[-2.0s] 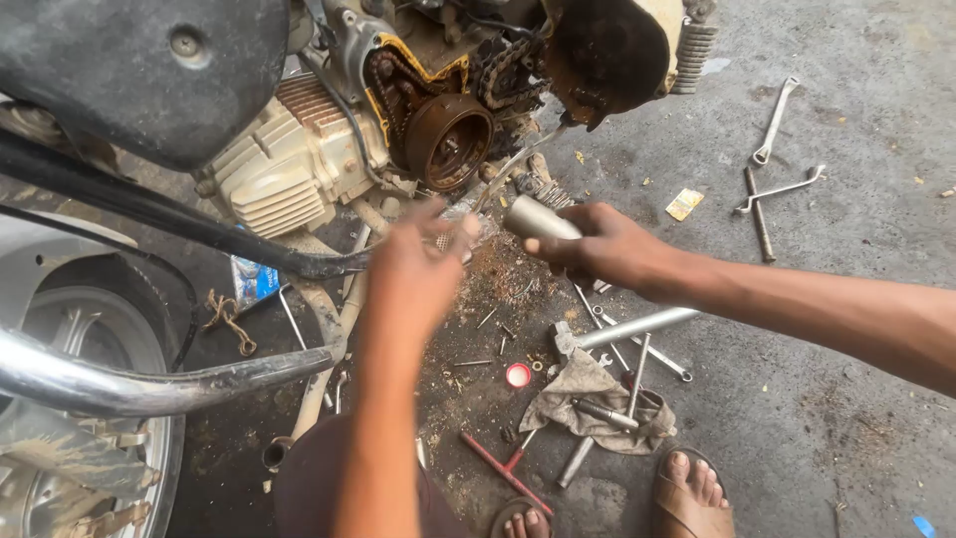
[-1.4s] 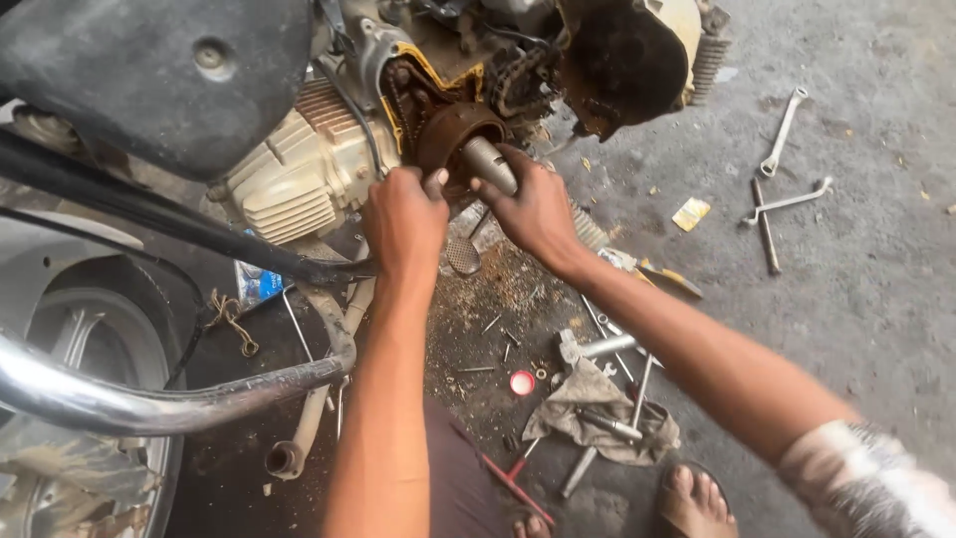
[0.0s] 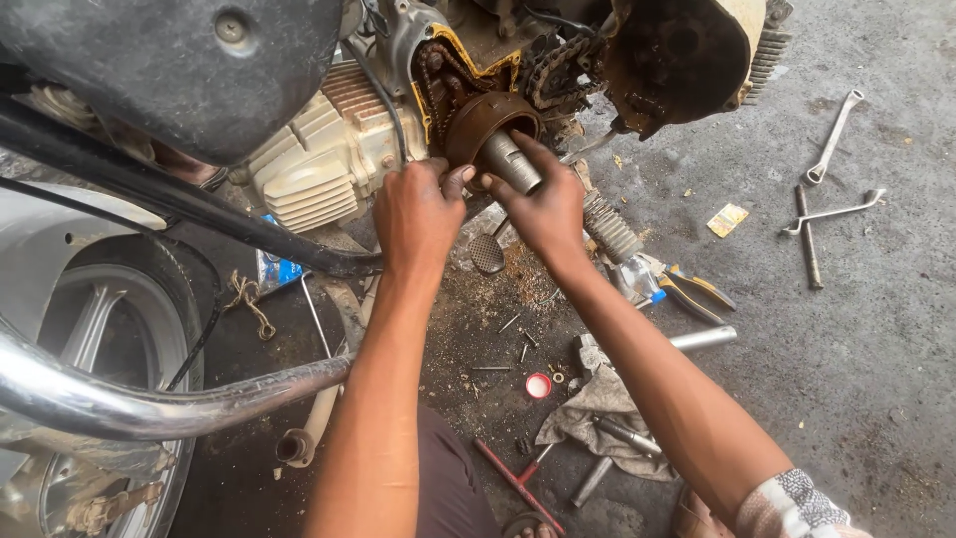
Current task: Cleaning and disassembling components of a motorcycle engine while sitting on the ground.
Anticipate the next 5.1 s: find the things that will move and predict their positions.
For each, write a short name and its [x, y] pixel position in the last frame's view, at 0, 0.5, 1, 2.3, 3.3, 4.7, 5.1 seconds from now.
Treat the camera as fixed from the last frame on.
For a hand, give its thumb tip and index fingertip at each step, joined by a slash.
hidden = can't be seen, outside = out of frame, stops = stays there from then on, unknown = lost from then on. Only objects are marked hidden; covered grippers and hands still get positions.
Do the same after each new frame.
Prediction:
left hand: [458, 175]/[449, 172] [452, 176]/[446, 166] [452, 175]/[446, 171] [455, 173]/[449, 170] [457, 172]/[452, 169] [456, 169]/[443, 170] [458, 120]/[455, 154]
right hand: [487, 181]/[520, 130] [501, 153]/[496, 147] [497, 151]/[492, 148] [497, 145]/[501, 143] [501, 138]/[505, 162] [496, 179]/[515, 154] [488, 186]/[503, 165]

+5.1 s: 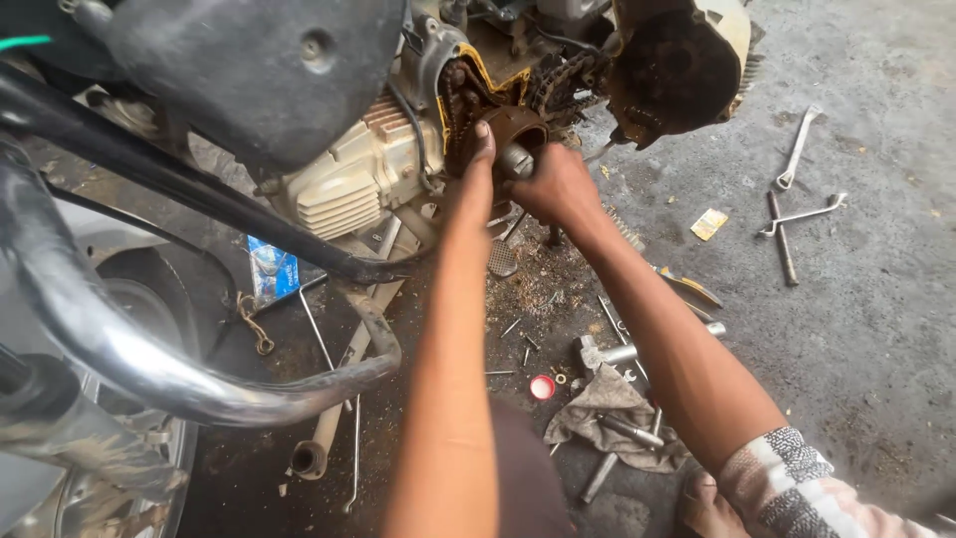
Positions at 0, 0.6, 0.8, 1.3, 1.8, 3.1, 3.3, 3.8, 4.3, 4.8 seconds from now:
silver cylindrical metal puller tool: [517, 161] [519, 157] [518, 158] [537, 147] [533, 147] [536, 157] [539, 159] [542, 155] [536, 167] [547, 166]
left hand: [485, 127]/[475, 159] [480, 104]/[484, 122] [489, 112]/[492, 125] [509, 95]/[466, 148] [515, 99]/[472, 152] [514, 108]/[480, 158] [520, 109]/[496, 151] [523, 107]/[515, 158] [508, 106]/[527, 149] [507, 99]/[525, 140]
right hand: [513, 187]/[525, 167] [511, 153]/[512, 163] [514, 176]/[522, 152] [536, 126]/[509, 145] [519, 151]/[519, 161] [525, 161]/[527, 155] [527, 173]/[524, 163] [527, 174]/[539, 157] [522, 160]/[525, 169] [548, 132]/[525, 159]

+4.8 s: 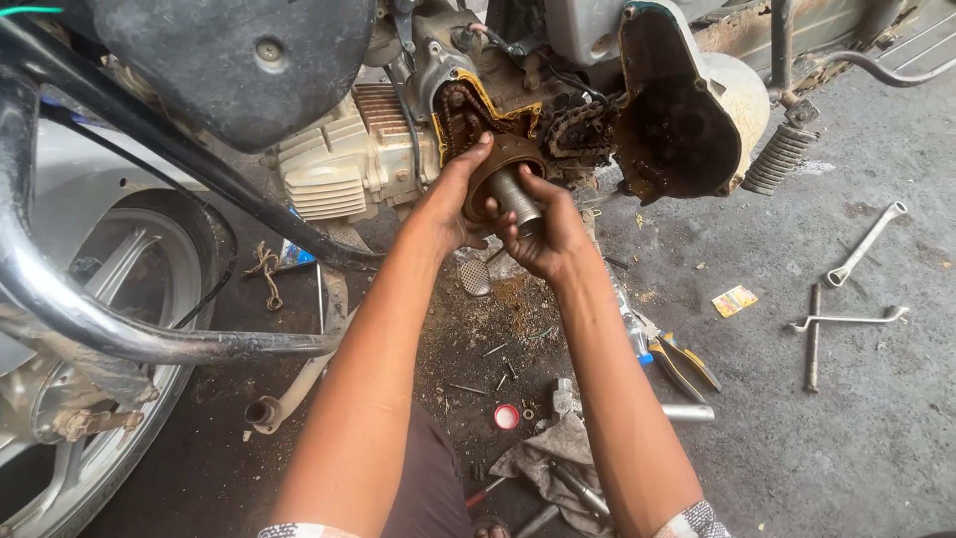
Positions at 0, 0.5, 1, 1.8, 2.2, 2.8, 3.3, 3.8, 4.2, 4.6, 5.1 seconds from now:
silver cylindrical metal puller tool: [514, 200] [506, 195] [516, 201] [525, 194] [528, 195] [533, 195] [536, 195] [529, 193] stops
left hand: [483, 131]/[506, 172] [492, 141]/[506, 166] [499, 140]/[513, 164] [501, 139]/[500, 175] [500, 144]/[493, 172] [492, 153]/[493, 188] [492, 152]/[494, 186] [490, 152]/[492, 182] [491, 153]/[492, 185] [491, 153]/[495, 186] [496, 151]/[500, 185]
right hand: [519, 169]/[496, 190] [508, 217]/[524, 174] [499, 210]/[530, 179] [505, 197]/[532, 178] [507, 202]/[537, 172] [510, 202]/[539, 173] [509, 202]/[538, 175] [512, 189]/[517, 189] [532, 186]/[516, 193] [525, 185]/[514, 196] [507, 207]/[539, 173]

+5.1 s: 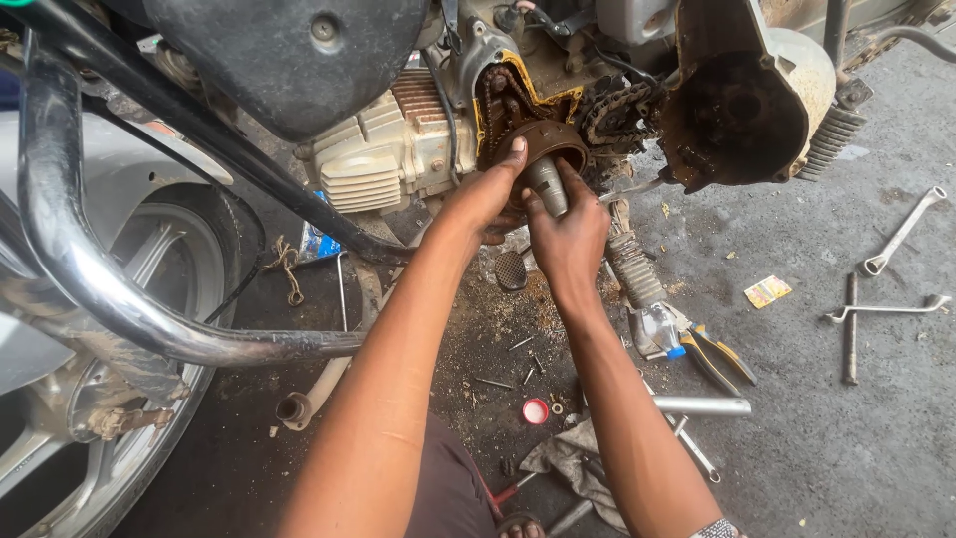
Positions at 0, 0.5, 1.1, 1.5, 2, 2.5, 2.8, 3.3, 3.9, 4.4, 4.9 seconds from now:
right hand: [531, 196]/[564, 161] [541, 198]/[554, 175] [535, 184]/[541, 176] [531, 199]/[564, 164] [531, 198]/[561, 157] [558, 179]/[544, 186] [560, 177]/[543, 182] [571, 175]/[541, 184] [547, 185]/[541, 190] [562, 176]/[541, 191] [549, 185]/[548, 181]

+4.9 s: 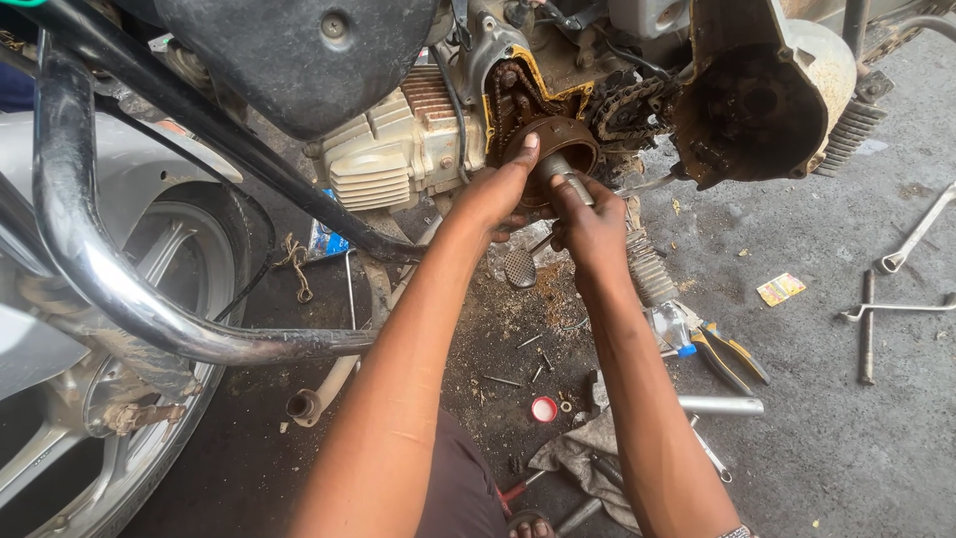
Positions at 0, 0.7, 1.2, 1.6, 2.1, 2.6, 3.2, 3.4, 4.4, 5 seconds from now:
right hand: [557, 181]/[556, 178] [557, 176]/[548, 191] [566, 171]/[543, 184] [538, 187]/[565, 169] [564, 174]/[549, 176] [538, 193]/[569, 155] [550, 172]/[553, 159] [540, 188]/[571, 149] [559, 164]/[548, 171] [562, 162]/[542, 179]

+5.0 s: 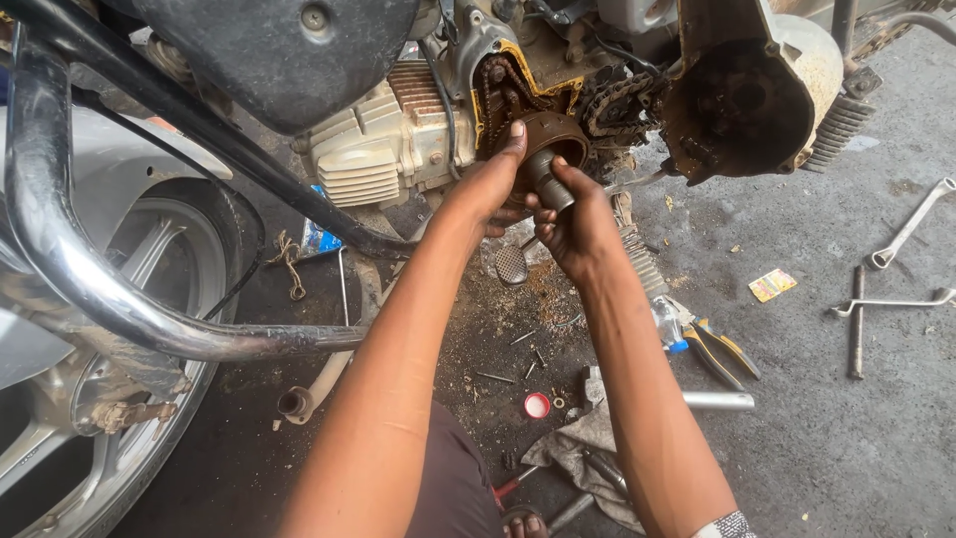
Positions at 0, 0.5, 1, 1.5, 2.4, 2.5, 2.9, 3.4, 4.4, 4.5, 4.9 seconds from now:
left hand: [516, 123]/[517, 160] [519, 125]/[520, 162] [517, 121]/[525, 171] [540, 136]/[517, 182] [538, 138]/[511, 177] [535, 140]/[507, 178] [535, 141]/[523, 181] stops
right hand: [560, 160]/[540, 177] [534, 176]/[561, 170] [540, 189]/[575, 162] [543, 189]/[573, 154] [551, 179]/[543, 199] [551, 174]/[558, 193] [541, 173]/[554, 202] [542, 166]/[548, 197] [549, 163]/[552, 183] [563, 156]/[545, 181] [539, 171]/[553, 181]

